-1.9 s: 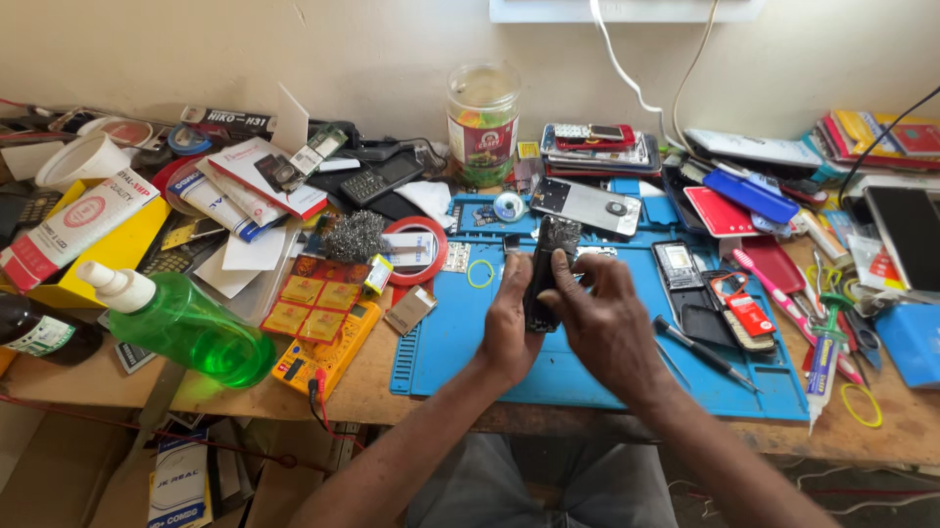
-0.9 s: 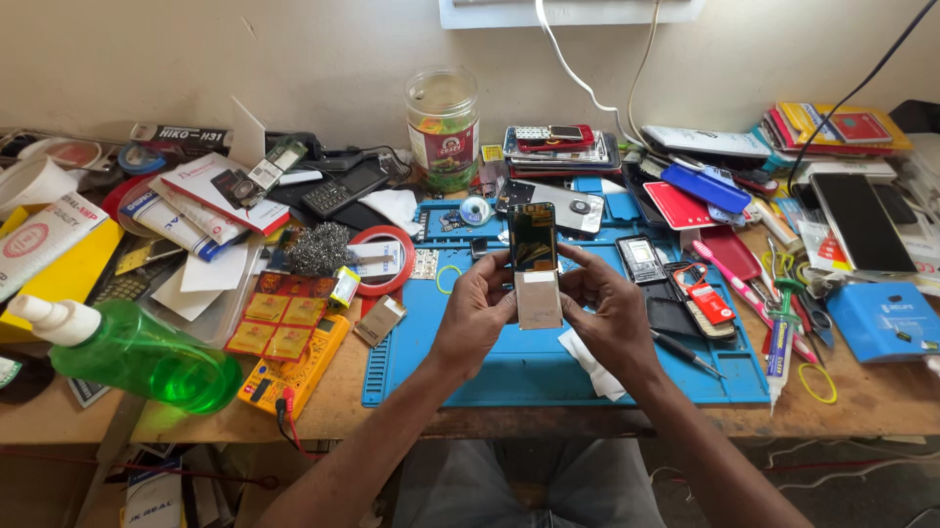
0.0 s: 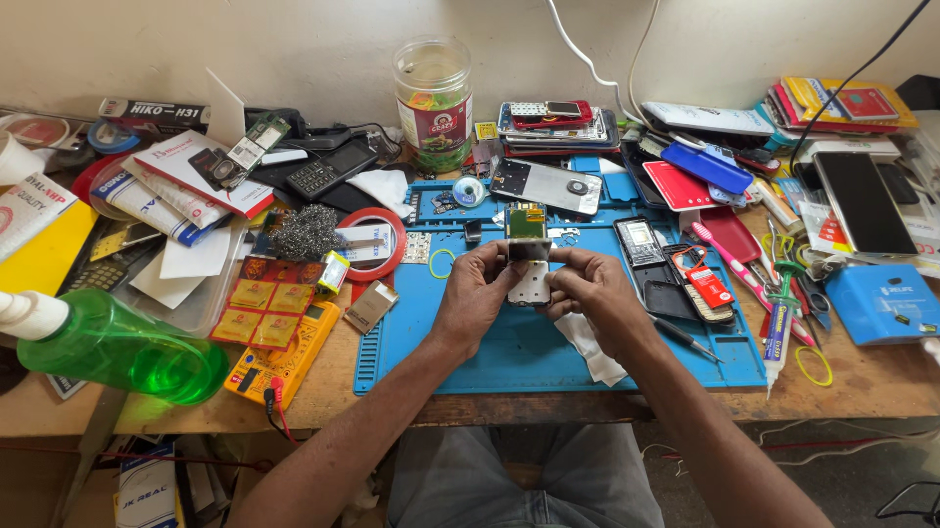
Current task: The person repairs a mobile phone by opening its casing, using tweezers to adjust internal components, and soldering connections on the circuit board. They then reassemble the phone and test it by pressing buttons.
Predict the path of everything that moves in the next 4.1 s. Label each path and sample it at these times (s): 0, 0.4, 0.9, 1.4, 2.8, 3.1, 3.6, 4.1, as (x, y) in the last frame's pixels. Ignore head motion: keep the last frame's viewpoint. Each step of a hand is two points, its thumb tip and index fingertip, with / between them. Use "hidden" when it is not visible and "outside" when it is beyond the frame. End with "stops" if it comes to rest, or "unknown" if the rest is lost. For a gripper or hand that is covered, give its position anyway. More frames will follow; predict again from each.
opened keypad phone with circuit board and screen: (527, 255) (528, 246) (525, 228) (512, 244) (507, 233) (509, 233) (515, 242) (518, 249)
left hand: (527, 261)/(534, 257) (528, 245)/(532, 241) (508, 231)/(526, 222) (516, 232)/(483, 192) (503, 218)/(503, 209) (505, 216)/(500, 206) (517, 227)/(508, 210) (526, 240)/(519, 213)
right hand: (549, 274)/(533, 260) (549, 260)/(535, 249) (542, 240)/(529, 230) (533, 258)/(519, 245) (524, 219)/(523, 232) (528, 220)/(526, 231) (538, 243)/(526, 242) (539, 263)/(526, 252)

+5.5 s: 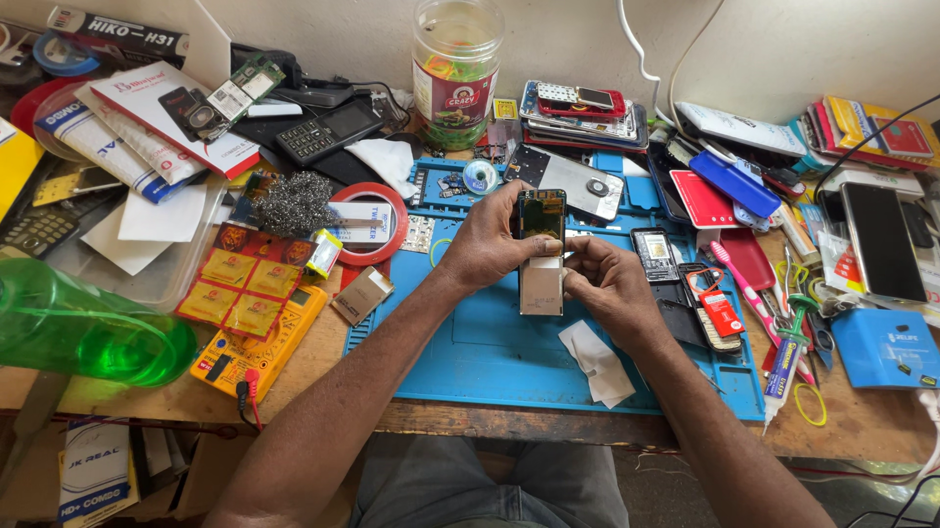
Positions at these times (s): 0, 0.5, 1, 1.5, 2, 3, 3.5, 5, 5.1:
left hand: (560, 245)/(546, 214) (540, 246)/(533, 221) (527, 236)/(529, 218) stops
right hand: (559, 275)/(551, 252) (549, 297)/(543, 255) (563, 254)/(552, 224) (556, 264)/(542, 221) (552, 261)/(538, 216) (553, 263)/(546, 214) stops

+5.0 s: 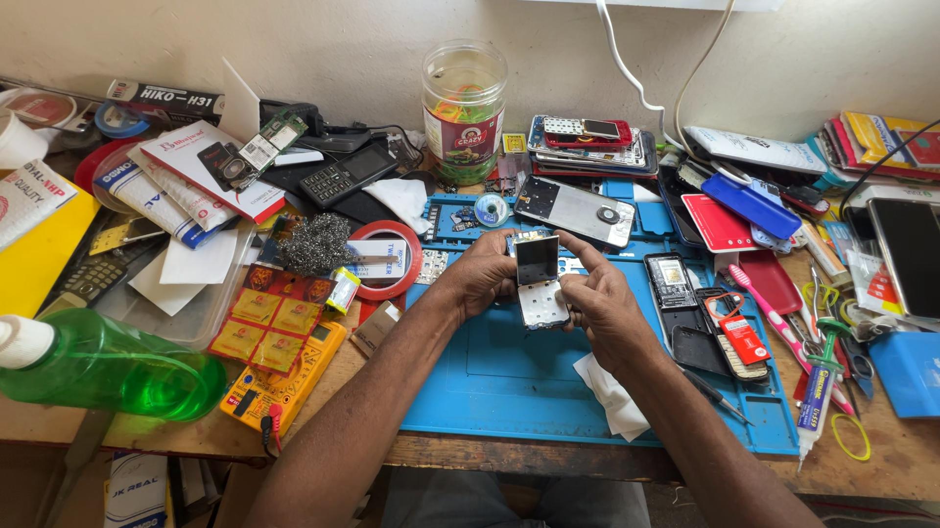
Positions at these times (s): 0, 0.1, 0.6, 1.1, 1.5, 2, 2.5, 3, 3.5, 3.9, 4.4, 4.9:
right hand: (560, 291)/(562, 241) (561, 291)/(561, 240) (561, 293)/(562, 240) (561, 291)/(562, 240) (561, 291)/(562, 242) (561, 292)/(560, 241) (556, 290)/(552, 256) (563, 297)/(558, 280) (563, 297)/(557, 271) (559, 282)/(561, 246) (570, 278)/(572, 240) (565, 281)/(571, 242)

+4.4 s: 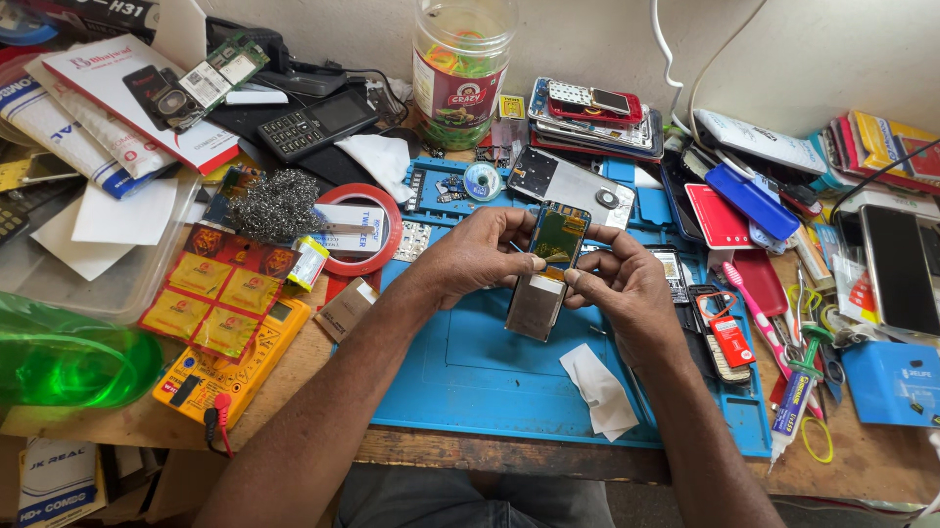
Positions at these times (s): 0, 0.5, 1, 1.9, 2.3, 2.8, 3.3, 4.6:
opened keypad phone with circuit board and screen: (546, 271) (548, 276) (550, 277) (549, 302) (548, 305) (543, 308) (541, 309) (566, 304)
metal tweezers: (633, 381) (633, 381) (633, 381) (638, 334) (638, 270) (599, 269) (599, 264) (636, 280)
left hand: (543, 266)/(550, 242) (543, 273)/(553, 248) (545, 244)/(556, 244) (558, 272)/(561, 285) (557, 273)/(560, 285) (560, 275)/(561, 287) (559, 275)/(559, 288) (565, 275)/(578, 282)
right hand: (569, 276)/(573, 233) (563, 279)/(573, 234) (572, 276)/(575, 237) (648, 368)/(647, 345) (614, 283)/(630, 254) (590, 272)/(602, 252) (588, 271)/(600, 251) (599, 288)/(604, 275)

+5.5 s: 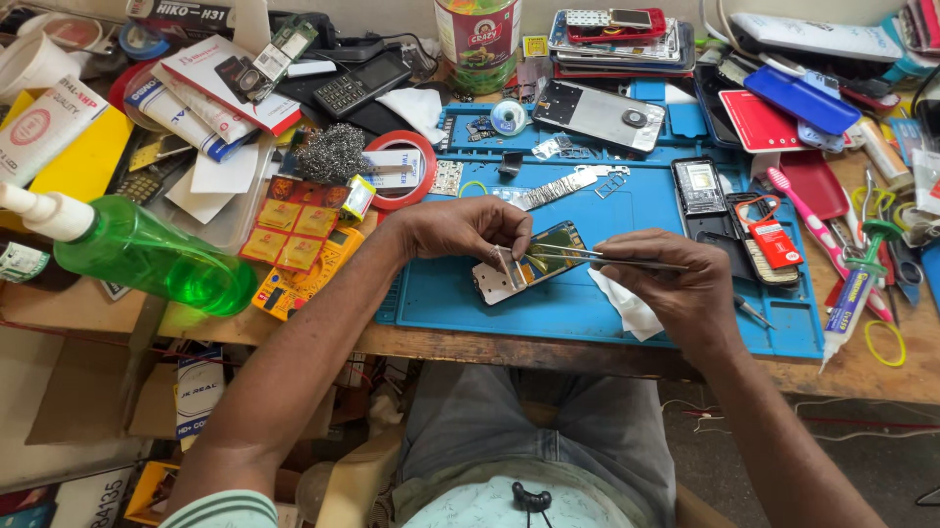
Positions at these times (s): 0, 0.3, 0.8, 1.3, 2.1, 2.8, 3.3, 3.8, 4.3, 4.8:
opened keypad phone with circuit board and screen: (529, 264) (519, 271) (512, 275) stops
metal tweezers: (599, 258) (583, 270) (571, 263) (571, 262) (582, 262) (564, 264) stops
left hand: (512, 275)/(516, 259) (501, 283)/(507, 267) (495, 285)/(502, 272) (495, 281)/(503, 271) (497, 271)/(504, 267) (486, 275)/(500, 267) (486, 288)/(495, 267) stops
right hand: (609, 275)/(608, 252) (603, 277)/(595, 265) (593, 269)/(581, 257) (593, 270)/(581, 259) (591, 271)/(581, 259) (593, 277)/(565, 263) stops

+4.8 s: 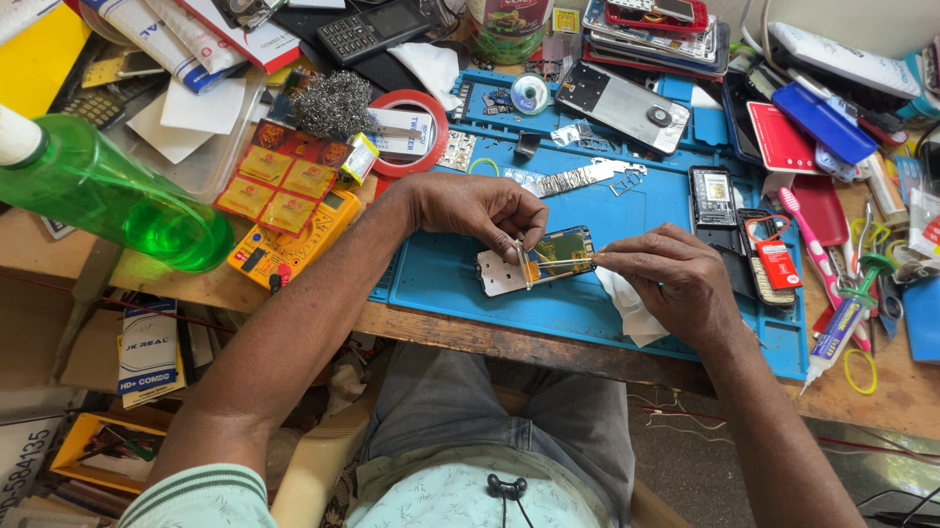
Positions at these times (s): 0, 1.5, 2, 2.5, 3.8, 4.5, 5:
left hand: (516, 266)/(525, 249) (519, 262)/(526, 248) (522, 263)/(534, 251) (534, 257)/(533, 248) (524, 259)/(538, 246) (523, 257)/(538, 247) (515, 257)/(525, 247)

